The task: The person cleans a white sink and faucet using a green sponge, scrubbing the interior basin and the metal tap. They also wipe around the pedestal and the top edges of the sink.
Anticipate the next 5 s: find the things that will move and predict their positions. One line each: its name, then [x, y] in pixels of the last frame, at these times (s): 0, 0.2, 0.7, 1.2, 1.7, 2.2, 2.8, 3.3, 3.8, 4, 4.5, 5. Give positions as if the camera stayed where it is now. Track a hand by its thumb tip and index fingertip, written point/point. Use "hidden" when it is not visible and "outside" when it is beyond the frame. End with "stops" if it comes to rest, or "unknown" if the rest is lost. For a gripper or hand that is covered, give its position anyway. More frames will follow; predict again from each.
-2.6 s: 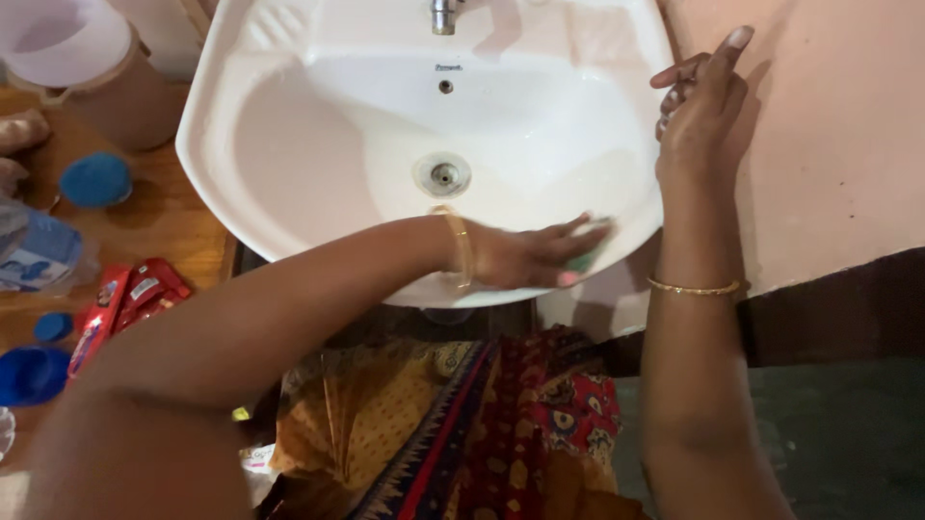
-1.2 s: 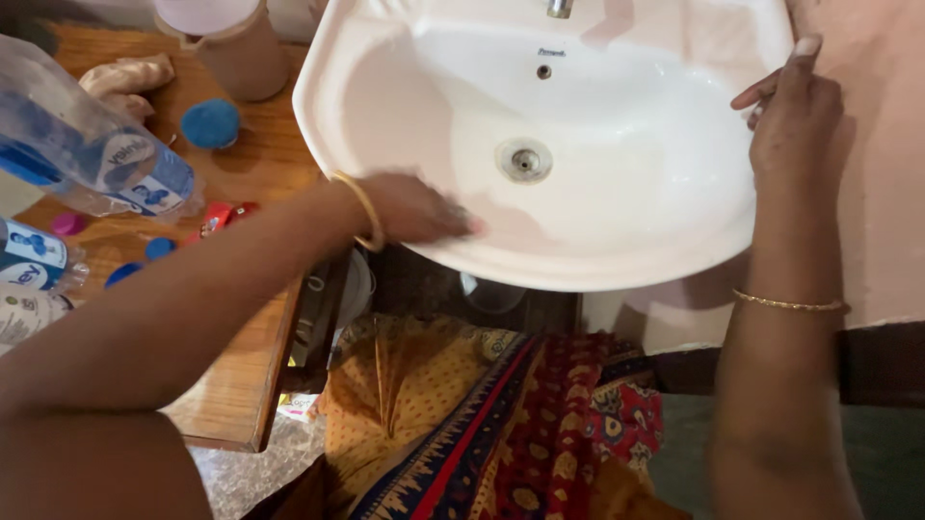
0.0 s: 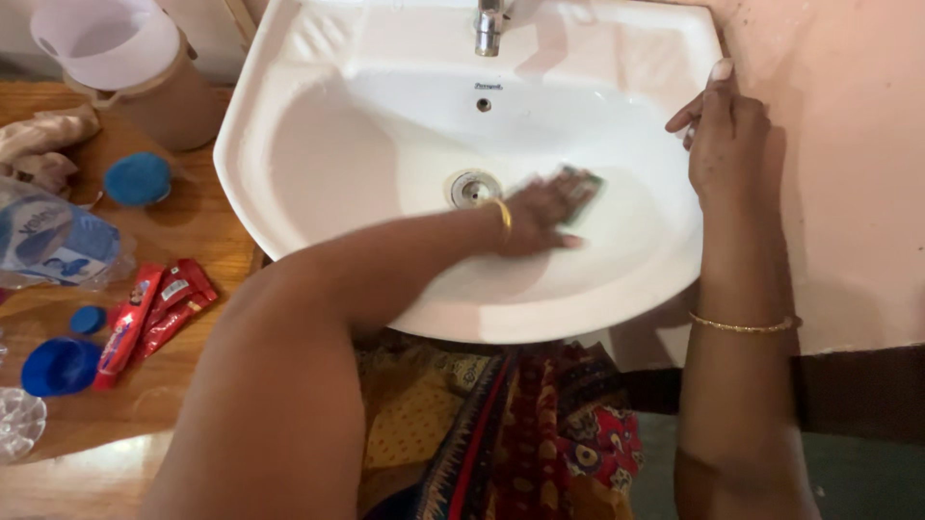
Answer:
green sponge: [581, 192] [499, 154] [401, 116] [569, 131] [402, 84] [532, 105] [483, 82] [435, 63] [553, 146] [479, 140] [394, 161] [394, 161]
left hand: [581, 242]/[594, 178] [475, 206]/[506, 163] [379, 182]/[403, 125] [518, 172]/[564, 138] [370, 142]/[405, 99] [471, 139]/[511, 100] [436, 141]/[489, 94] [409, 141]/[447, 78] [498, 187]/[544, 156] [440, 186]/[474, 152] [356, 194]/[336, 174] [240, 189]/[258, 220]
right hand: [725, 61]/[677, 135] [725, 57]/[679, 130] [714, 70]/[673, 135] [720, 62]/[682, 131] [712, 62]/[675, 130] [714, 59]/[678, 130] [714, 56]/[680, 130] [711, 63]/[678, 135] [705, 65]/[680, 132] [710, 60]/[683, 129] [684, 74]/[673, 133] [416, 175]/[429, 160]

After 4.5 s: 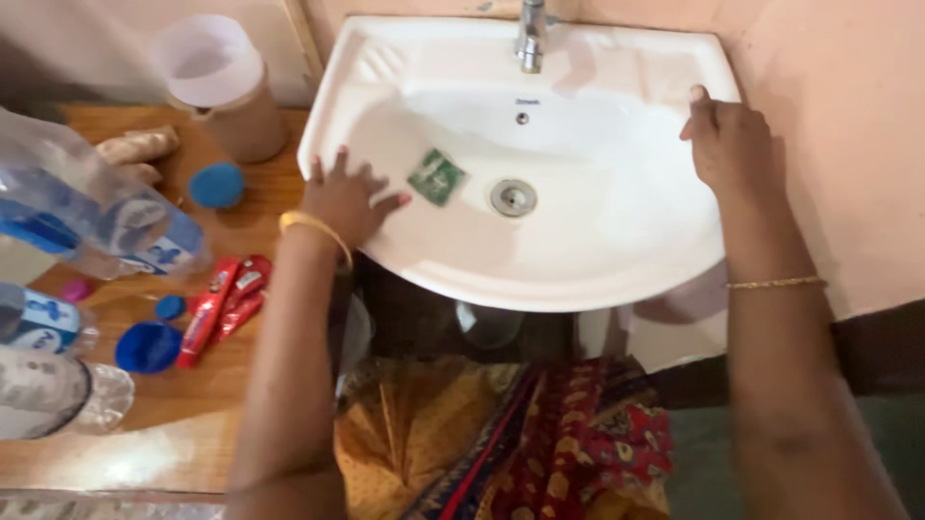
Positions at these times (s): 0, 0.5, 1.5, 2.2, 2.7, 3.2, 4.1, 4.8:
green sponge: [435, 176] [435, 176] [321, 106] [343, 89] [344, 147] [346, 227] [476, 294] hidden
left hand: [409, 198]/[390, 183] [324, 186]/[333, 214] [331, 190]/[323, 205] [329, 187]/[318, 199] [194, 139]/[219, 121] [270, 184]/[281, 152] [403, 277]/[449, 231] [515, 322]/[463, 291]
right hand: [695, 93]/[687, 145] [460, 183]/[470, 172] [334, 125]/[290, 100] [310, 80]/[338, 77] [301, 215]/[310, 195] [337, 269]/[331, 248] [596, 259]/[613, 271] [603, 258]/[620, 270]

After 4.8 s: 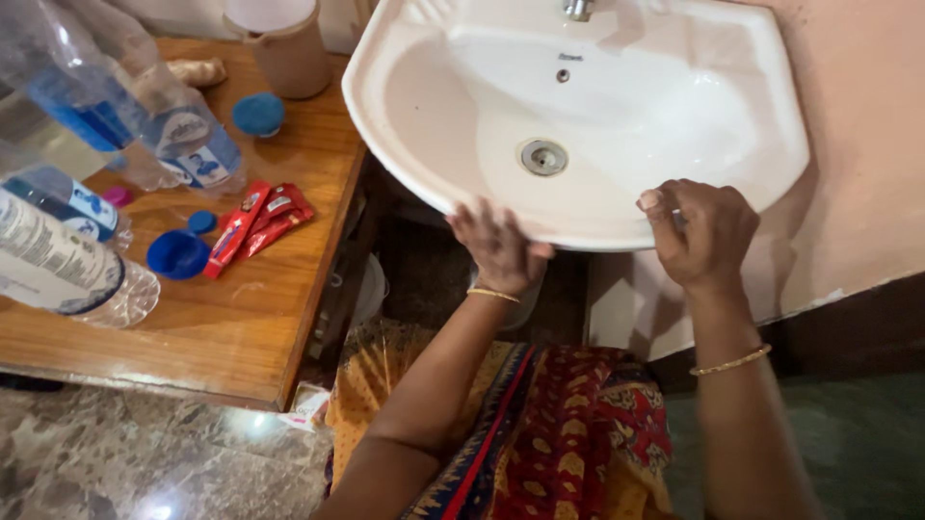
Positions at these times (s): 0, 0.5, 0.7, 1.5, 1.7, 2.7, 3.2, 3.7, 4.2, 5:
green sponge: hidden hidden hidden [600, 240] [625, 233] [696, 203] [733, 188] hidden hidden hidden
left hand: [551, 249]/[507, 207] [525, 221]/[510, 158] [555, 236]/[543, 171] [588, 220]/[539, 222] [579, 205]/[538, 221] [571, 201]/[540, 221] [572, 197]/[544, 219] [579, 206]/[548, 226] [575, 203]/[545, 224] [590, 229]/[553, 226]
right hand: [644, 186]/[657, 207] [700, 195]/[761, 171] [701, 230]/[707, 220] [661, 232]/[631, 196] [694, 222]/[687, 195] [641, 194]/[606, 152] [795, 169]/[783, 127] [636, 174]/[601, 156] [714, 159]/[685, 138] [621, 180]/[592, 166]

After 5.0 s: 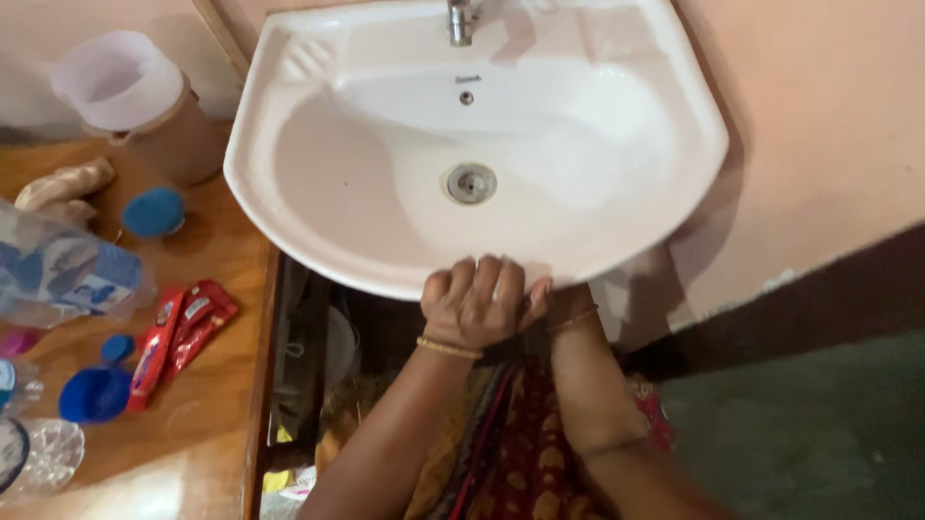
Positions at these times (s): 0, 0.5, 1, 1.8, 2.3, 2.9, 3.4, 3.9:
green sponge: hidden [523, 268] [433, 310] [484, 290] [521, 275] hidden hidden hidden
left hand: [540, 273]/[502, 275] [485, 337]/[465, 314] [433, 298]/[452, 296] [335, 268]/[370, 234] [473, 259]/[510, 229] [317, 203]/[345, 183] [319, 113]/[347, 98] [337, 137]/[363, 121]
right hand: [568, 190]/[536, 180] [545, 245]/[518, 234] [437, 326]/[444, 311] [543, 197]/[559, 199] [542, 202]/[553, 204] [592, 192]/[612, 210] stops

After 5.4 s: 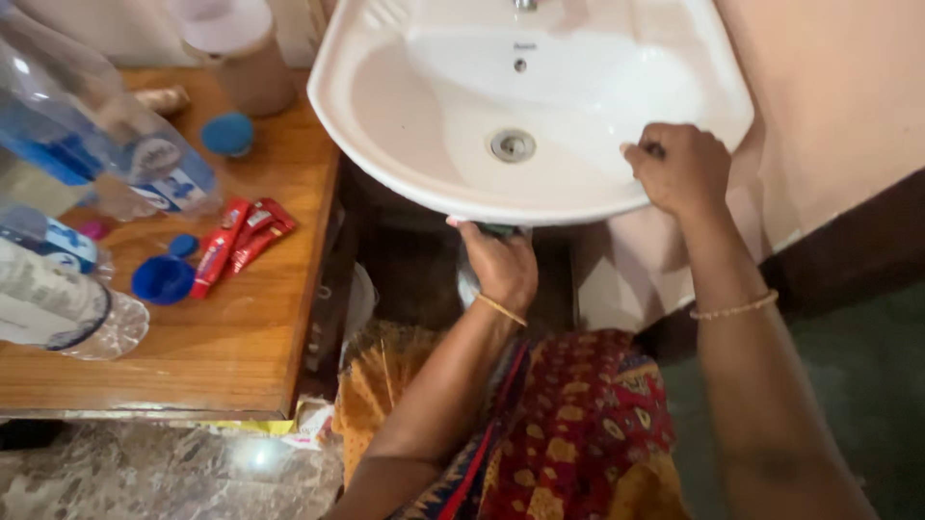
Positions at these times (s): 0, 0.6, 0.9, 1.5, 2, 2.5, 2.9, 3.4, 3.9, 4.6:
green sponge: [497, 230] [366, 122] [298, 65] hidden hidden [456, 208] [507, 209] [540, 217] [581, 201] [665, 168]
left hand: [444, 216]/[472, 183] [366, 172]/[330, 152] [293, 71]/[284, 49] [338, 92]/[353, 81] [420, 161]/[440, 140] [473, 204]/[421, 208] [539, 217]/[551, 206] [526, 243]/[564, 231] [495, 186]/[474, 168] [478, 163]/[467, 186]
right hand: [623, 151]/[638, 157] [623, 151]/[641, 168] [624, 144]/[631, 158] [634, 147]/[635, 162] [639, 133]/[630, 142] [622, 135]/[634, 147] [636, 130]/[638, 158] [595, 217]/[552, 216] [624, 196]/[591, 181] [637, 191]/[679, 172]

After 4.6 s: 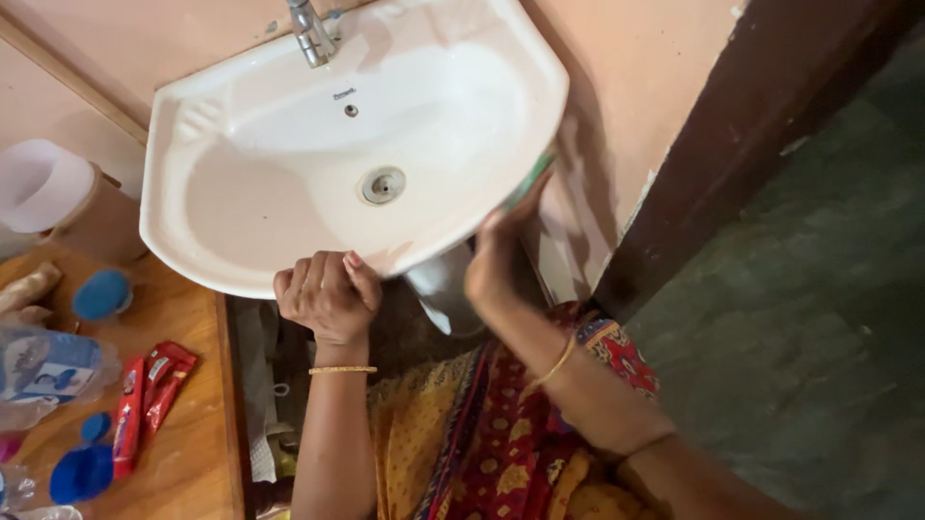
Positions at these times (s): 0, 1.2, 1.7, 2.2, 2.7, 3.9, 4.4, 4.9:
green sponge: [529, 181] [453, 305] [414, 232] [391, 22] outside outside outside [416, 16]
left hand: [344, 251]/[348, 272] outside [365, 462]/[400, 443] [229, 207]/[279, 186] [292, 46]/[293, 58] [300, 65]/[299, 66] [344, 80]/[328, 42] [344, 86]/[328, 55]
right hand: [503, 221]/[550, 173] [454, 301]/[448, 287] [419, 237]/[416, 218] [401, 31]/[386, 8] outside outside outside outside

